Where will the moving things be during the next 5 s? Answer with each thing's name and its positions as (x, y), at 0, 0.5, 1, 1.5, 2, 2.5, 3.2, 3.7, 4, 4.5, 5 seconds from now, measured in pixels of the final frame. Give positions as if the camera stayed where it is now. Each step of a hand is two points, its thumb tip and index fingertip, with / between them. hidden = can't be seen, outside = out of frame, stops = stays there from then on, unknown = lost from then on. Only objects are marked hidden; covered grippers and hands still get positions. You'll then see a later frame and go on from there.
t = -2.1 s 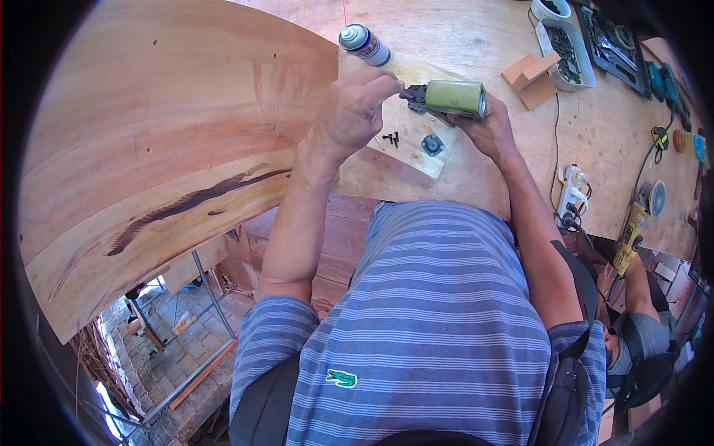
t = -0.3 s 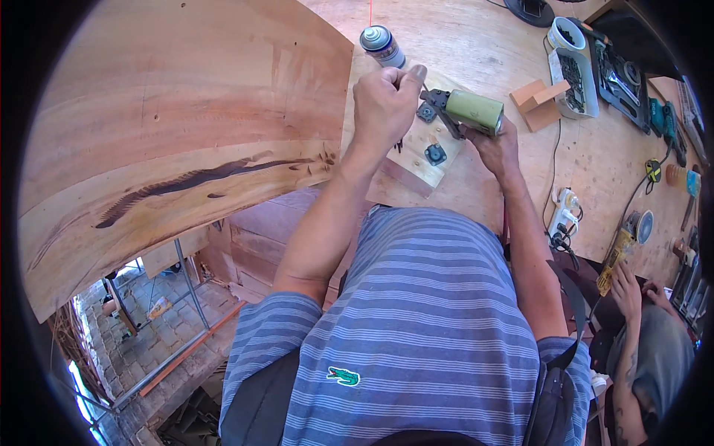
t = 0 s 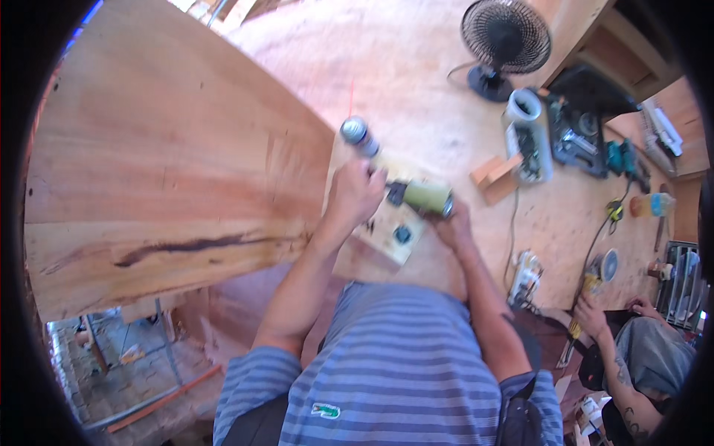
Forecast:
green pneumatic nail gun: (424, 197) (425, 196) (425, 201) (430, 195) (424, 198) (420, 203) (411, 206) (407, 208) (395, 218) (405, 212) (412, 215)
metal hex key: (389, 179) (385, 181) (374, 212) (383, 196) (376, 200) (373, 203) (369, 206) (368, 210) (361, 209) (366, 220) (371, 232)
left hand: (384, 171)/(371, 182) (390, 180)/(396, 169) (383, 197)/(391, 193) (386, 194)/(396, 190) (377, 200)/(381, 197) (378, 201)/(377, 198) (375, 206)/(372, 206) (372, 209)/(369, 207) (362, 210)/(361, 214) (375, 203)/(376, 204) (378, 205)/(382, 207)
right hand: (422, 211)/(427, 192) (422, 212)/(427, 190) (424, 213)/(426, 192) (428, 214)/(425, 193) (424, 214)/(423, 193) (419, 216)/(423, 201) (416, 217)/(421, 206) (415, 218)/(420, 208) (408, 224)/(415, 217) (415, 221)/(419, 213) (420, 221)/(420, 214)

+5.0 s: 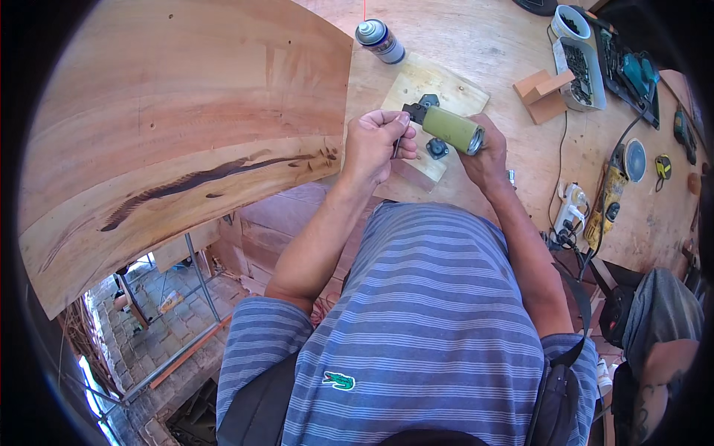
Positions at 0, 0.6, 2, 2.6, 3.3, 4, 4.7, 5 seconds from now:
green pneumatic nail gun: (446, 127) (460, 114) (441, 120) (449, 106) (447, 115) (447, 107) (450, 115) (459, 110)
metal hex key: (397, 145) (405, 118) (403, 132) (405, 113) (398, 94) (404, 122) (403, 90) (403, 95)
left hand: (405, 113)/(410, 116) (410, 127)/(419, 117) (405, 102)/(411, 80) (412, 119)/(404, 112) (395, 74)/(394, 78) (426, 119)/(417, 110) (400, 68)/(401, 72) (442, 91)/(441, 83)
right hand: (455, 134)/(456, 126) (460, 127)/(461, 113) (452, 129)/(453, 120) (455, 119)/(456, 105) (454, 130)/(459, 123) (454, 119)/(455, 107) (457, 129)/(459, 118) (452, 119)/(456, 111)

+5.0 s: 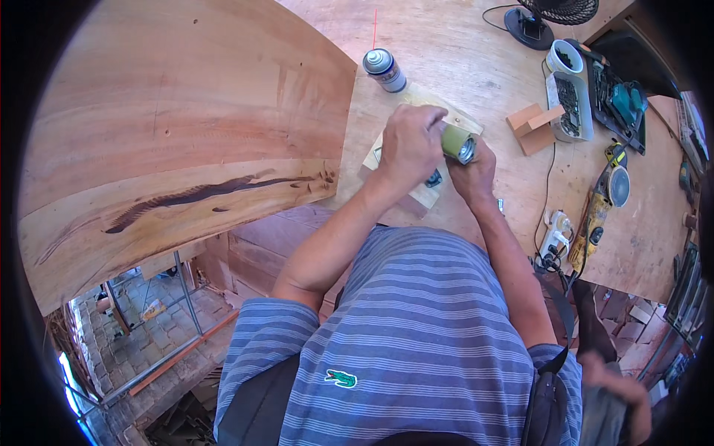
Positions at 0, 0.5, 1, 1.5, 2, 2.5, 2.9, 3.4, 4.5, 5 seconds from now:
green pneumatic nail gun: (454, 142) (449, 134) (447, 145) (451, 135) (457, 140) (455, 137) (456, 138) (451, 141) (454, 143) (473, 185)
metal hex key: (404, 125) (405, 136) (408, 120) (408, 118) (409, 115) (407, 122) (406, 128) (419, 113) (409, 129) (461, 123)
left hand: (441, 124)/(441, 116) (403, 146)/(395, 137) (412, 102)/(408, 110) (429, 150)/(426, 142) (403, 105)/(402, 115) (440, 148)/(440, 141) (398, 132)/(393, 136) (430, 111)/(428, 111) (420, 110)/(418, 114) (447, 124)/(452, 116)
right hand: (448, 150)/(451, 142) (452, 149)/(454, 134) (450, 155)/(455, 147) (450, 146)/(455, 128) (456, 153)/(460, 137) (450, 147)/(456, 136) (455, 152)/(459, 131) (449, 150)/(454, 140) (451, 154)/(458, 147) (468, 182)/(476, 176)

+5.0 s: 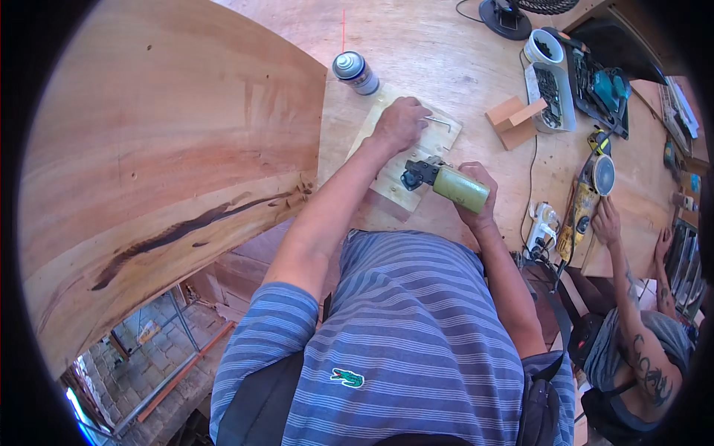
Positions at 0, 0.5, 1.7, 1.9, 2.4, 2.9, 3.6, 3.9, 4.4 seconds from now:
green pneumatic nail gun: (455, 186) (469, 180) (447, 131) (445, 131) (438, 133) (407, 134) (419, 140) (411, 150) (402, 151)
metal hex key: (438, 122) (445, 115) hidden hidden hidden hidden (375, 131) (358, 135) (355, 137)
left hand: (425, 123)/(429, 115) (441, 113)/(442, 110) (402, 117)/(404, 115) (404, 117)/(406, 116) (401, 116)/(401, 118) (378, 120)/(377, 122) (367, 128)/(387, 122) (357, 133)/(355, 119) (352, 121)/(352, 122)
right hand: (450, 183)/(457, 176) (455, 178)/(462, 170) (445, 150)/(446, 130) (444, 149)/(445, 130) (440, 149)/(442, 129) (425, 151)/(430, 144) (431, 157)/(437, 146) (425, 164)/(433, 157) (419, 162)/(430, 157)

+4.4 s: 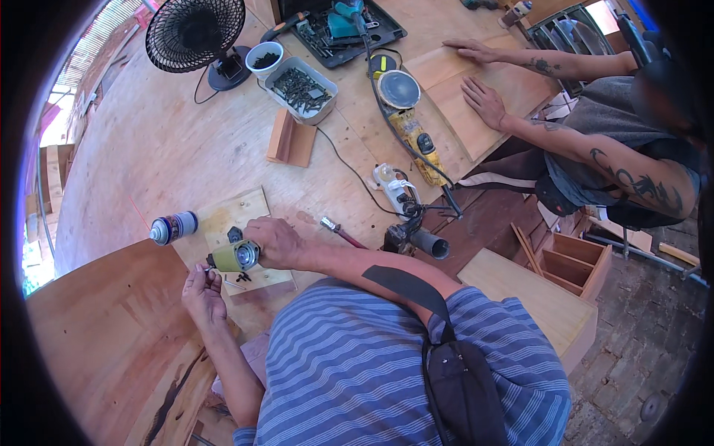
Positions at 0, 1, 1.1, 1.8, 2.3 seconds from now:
green pneumatic nail gun: (232, 258) (231, 265) (232, 263) (235, 263) (241, 228)
left hand: (195, 264)/(199, 263) (194, 261)/(199, 273) (194, 261)/(199, 273) (208, 264)/(206, 253) (229, 257)/(222, 252)
right hand: (251, 251)/(251, 242) (250, 255)/(253, 248) (250, 255)/(252, 248) (252, 254)/(251, 245) (251, 234)/(248, 223)

